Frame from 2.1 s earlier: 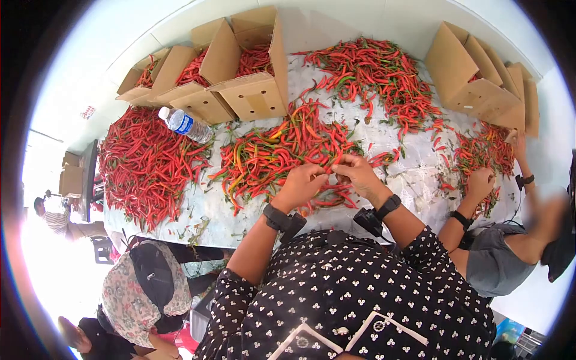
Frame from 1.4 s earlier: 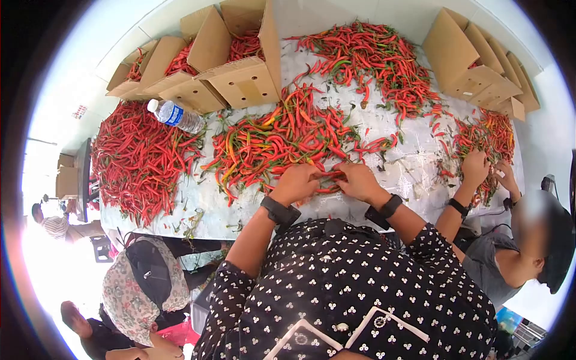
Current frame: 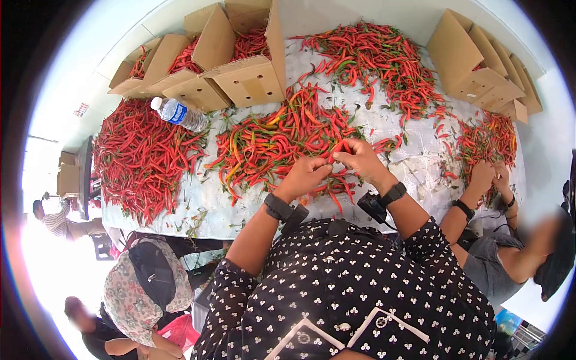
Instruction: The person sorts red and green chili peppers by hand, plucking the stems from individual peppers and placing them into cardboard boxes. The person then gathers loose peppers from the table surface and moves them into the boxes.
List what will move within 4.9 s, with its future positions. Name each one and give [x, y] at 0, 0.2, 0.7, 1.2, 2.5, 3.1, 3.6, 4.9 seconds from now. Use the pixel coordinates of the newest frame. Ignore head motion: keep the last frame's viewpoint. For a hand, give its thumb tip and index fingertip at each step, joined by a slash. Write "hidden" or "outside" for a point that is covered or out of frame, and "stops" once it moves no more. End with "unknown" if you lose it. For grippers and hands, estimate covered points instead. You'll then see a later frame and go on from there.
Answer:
handful of red chili peppers: [341, 149] [336, 163] [351, 157] [339, 158] [348, 165] [338, 161] [358, 158] [327, 163]
left hand: [329, 168]/[325, 175] [326, 169]/[320, 175] [319, 154]/[313, 151] [327, 170]/[322, 172] [325, 174]/[322, 169] [322, 167]/[318, 165] [332, 178]/[326, 175] [302, 153]/[304, 162]
right hand: [335, 155]/[336, 156] [326, 166]/[326, 164] [345, 147]/[344, 154] [329, 159]/[332, 160] [344, 151]/[342, 157] [330, 153]/[330, 157] [357, 142]/[359, 148] [312, 173]/[313, 167]

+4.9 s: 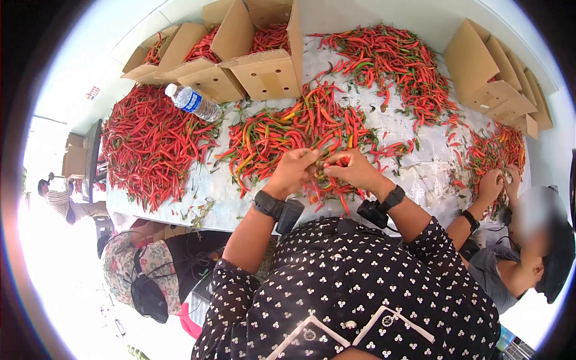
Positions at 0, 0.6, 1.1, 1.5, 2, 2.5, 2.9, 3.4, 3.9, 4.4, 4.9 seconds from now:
handful of red chili peppers: [340, 162] [380, 165] [413, 249] [386, 238] [325, 193] [301, 179] [313, 187] [307, 186] [294, 176] [274, 173] [263, 176]
left hand: [316, 150]/[318, 159] [287, 183]/[291, 189] [293, 201]/[292, 205] [255, 225]/[255, 225] [287, 173]/[283, 170] [285, 182]/[288, 183] [276, 227]/[272, 222] [265, 176]/[259, 171] [268, 184]/[266, 183] [255, 178]/[256, 175] [225, 168]/[222, 165]
right hand: [325, 171]/[326, 165] [378, 159]/[373, 167] [414, 244]/[408, 241] [378, 236]/[375, 231] [313, 191]/[312, 191] [290, 173]/[292, 174] [305, 172]/[302, 181] [298, 174]/[300, 179] [281, 165]/[282, 170] [266, 183]/[266, 186] [254, 177]/[256, 178]

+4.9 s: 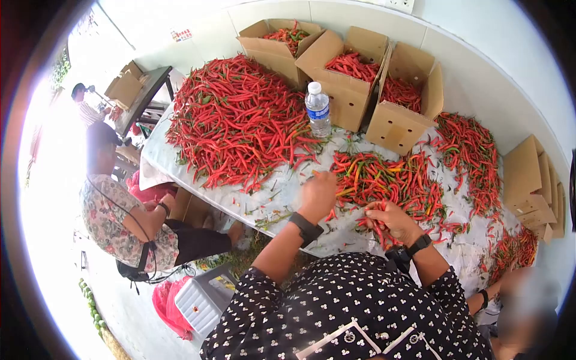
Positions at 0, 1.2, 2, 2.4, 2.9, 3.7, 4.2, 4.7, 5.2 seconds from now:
handful of red chili peppers: [375, 214] [388, 199] [389, 193] [418, 223] [430, 286] [418, 204] [440, 93] hidden hidden
green and orange chili peppers: hidden hidden hidden hidden hidden hidden [361, 171] [371, 183] [374, 188]
left hand: [333, 190]/[333, 186] [360, 177]/[365, 177] [373, 199]/[375, 183] [353, 185]/[352, 181] [355, 172]/[351, 168] [357, 177]/[353, 172] [360, 171]/[365, 173] [373, 184]/[376, 191] [375, 200]/[381, 197]
right hand: [368, 212]/[366, 213] [383, 192]/[380, 193] [378, 194]/[379, 192] [408, 228]/[411, 229] [421, 289]/[422, 293] [420, 188]/[412, 189] [441, 76]/[437, 79] [378, 191]/[375, 187] [388, 187]/[385, 190]

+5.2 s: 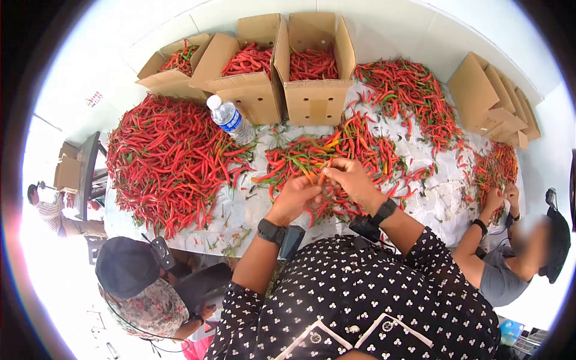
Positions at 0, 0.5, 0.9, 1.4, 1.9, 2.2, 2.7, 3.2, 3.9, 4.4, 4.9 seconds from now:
open cardboard box partly filled with red chilies: [314, 72] [314, 72] [314, 72] [314, 72] [316, 70] [322, 66] [389, 69] stops
open cardboard box full of red chilies: [248, 73] [248, 73] [248, 73] [248, 73] [248, 73] [248, 73] [248, 73] [248, 73] [281, 66] [318, 62] [318, 62]
green and orange chili peppers: [312, 175] [321, 164] [323, 165] [326, 161] hidden hidden hidden hidden hidden hidden hidden
left hand: [319, 188]/[324, 182] [323, 189]/[325, 189] [322, 176]/[324, 173] [323, 157]/[317, 160] [301, 123]/[283, 107] [314, 104]/[301, 92] [369, 103]/[358, 84] [266, 102]/[257, 80] [309, 119]/[281, 100] [343, 156]/[344, 137] [300, 179]/[303, 165]
right hand: [325, 169]/[325, 173] [324, 170]/[326, 173] [328, 169]/[335, 175] [332, 172]/[339, 175] [354, 68]/[362, 71] [363, 58]/[365, 59] [425, 69]/[425, 68] [372, 75]/[379, 61] [318, 59]/[323, 61] [363, 107]/[359, 99] [389, 123]/[403, 120]

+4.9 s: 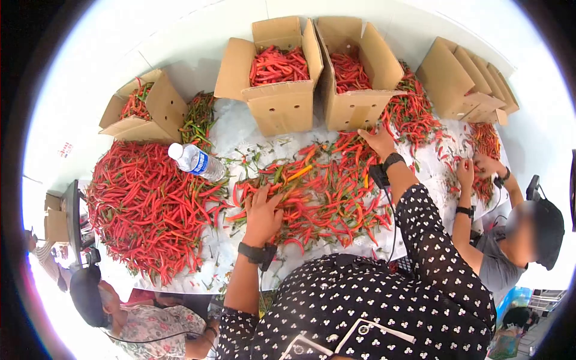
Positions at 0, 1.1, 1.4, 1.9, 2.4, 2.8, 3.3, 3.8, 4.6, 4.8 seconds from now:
yellow-orange chili pepper: [301, 172] [301, 172] [301, 172] [308, 175] [307, 209] [321, 213] [318, 199] [318, 206] [316, 214] [330, 209]
left hand: [278, 211]/[279, 195] [280, 211]/[281, 194] [287, 187]/[290, 181] [306, 178]/[302, 172] [308, 203]/[314, 203] [315, 222]/[322, 222] [323, 204]/[328, 203] [326, 213]/[320, 217] [324, 215]/[326, 220] [338, 212]/[337, 216]
right hand: [362, 131]/[376, 124] [343, 162]/[341, 158] [340, 194]/[337, 187] [357, 277]/[337, 268] [313, 193]/[313, 191] [330, 192]/[332, 202] [356, 185]/[336, 184] [378, 189]/[371, 175] [380, 193]/[374, 183] [378, 196]/[377, 189]

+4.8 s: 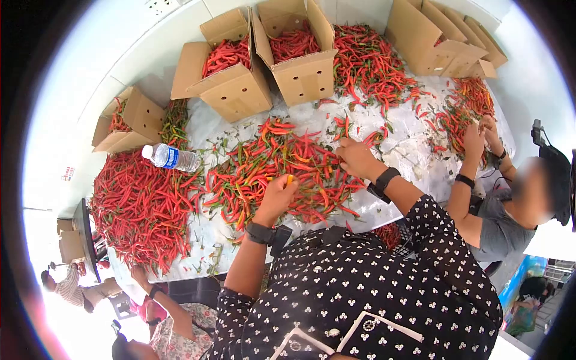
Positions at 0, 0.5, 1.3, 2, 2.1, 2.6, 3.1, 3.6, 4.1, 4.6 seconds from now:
yellow-orange chili pepper: [289, 180] [285, 175] [283, 175] [323, 174] [326, 172] [323, 173] [327, 148] [345, 132] [346, 137] [365, 139]
red chili pepper: hidden hidden hidden hidden hidden hidden [312, 158] [319, 152] [327, 156] [354, 157]
left hand: [296, 182]/[297, 187] [293, 175]/[295, 178] [290, 174]/[293, 177] [310, 153]/[318, 147] [310, 160]/[317, 155] [304, 158]/[308, 170] [311, 164]/[308, 160] [317, 161]/[314, 152] [325, 165]/[323, 159] [324, 162]/[311, 165]
right hand: [345, 162]/[342, 155] [325, 152]/[328, 146] [312, 137]/[312, 131] [319, 161]/[313, 163] [319, 167]/[315, 169] [332, 175]/[331, 178] [321, 156]/[322, 155] [331, 139]/[333, 141] [333, 140]/[335, 144] [351, 138]/[349, 144]

